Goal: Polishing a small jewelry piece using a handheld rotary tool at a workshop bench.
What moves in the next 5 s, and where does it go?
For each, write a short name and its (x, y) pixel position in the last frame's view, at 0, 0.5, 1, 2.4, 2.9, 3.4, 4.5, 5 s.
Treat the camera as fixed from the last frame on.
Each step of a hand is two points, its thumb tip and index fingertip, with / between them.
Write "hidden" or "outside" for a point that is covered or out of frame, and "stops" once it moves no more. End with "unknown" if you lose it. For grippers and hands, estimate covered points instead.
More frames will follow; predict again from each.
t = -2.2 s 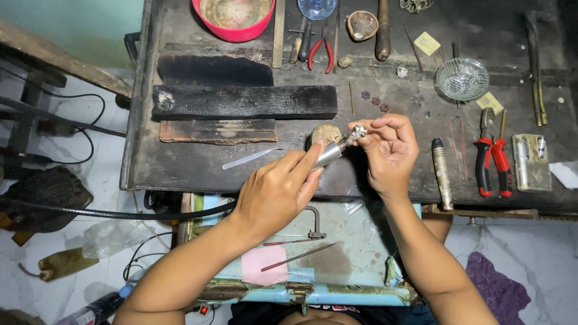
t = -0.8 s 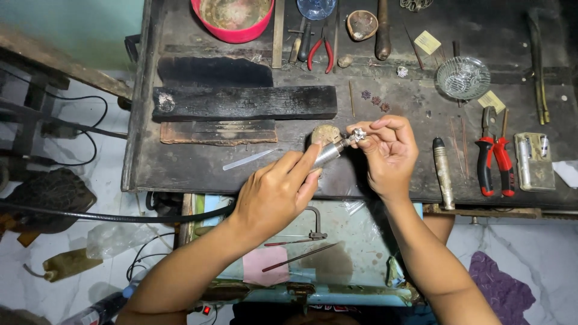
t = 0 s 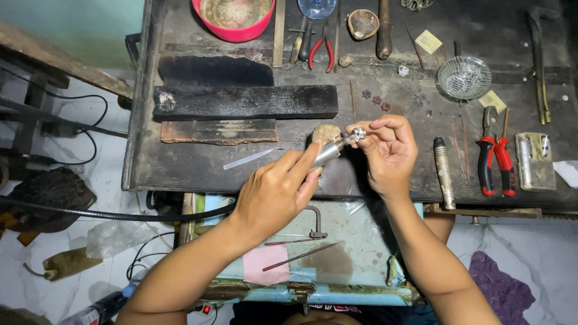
ornate silver ring: (358, 135) (361, 132) (371, 123) (359, 133) (360, 132) stops
right hand: (365, 136)/(378, 126) (364, 135)/(381, 120) (378, 126)/(380, 117) (361, 137)/(373, 144) (363, 135)/(373, 145) (362, 133)/(375, 144) stops

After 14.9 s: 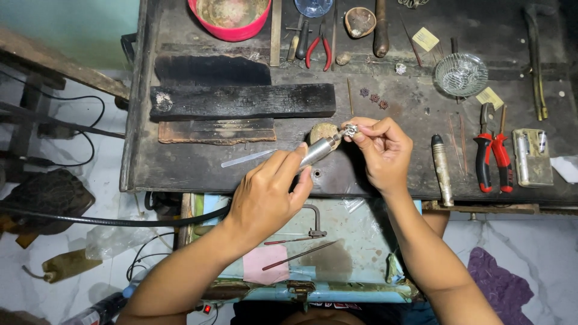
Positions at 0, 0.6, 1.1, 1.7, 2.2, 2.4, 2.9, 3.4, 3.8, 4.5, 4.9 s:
ornate silver ring: (350, 130) (349, 130) (350, 130) (366, 125) (365, 128) (362, 130) (355, 134) stops
right hand: (356, 131)/(365, 137) (355, 131)/(364, 137) (355, 131)/(364, 138) (363, 130)/(382, 105) (367, 131)/(376, 127) (363, 132)/(373, 127) (357, 137)/(364, 139) stops

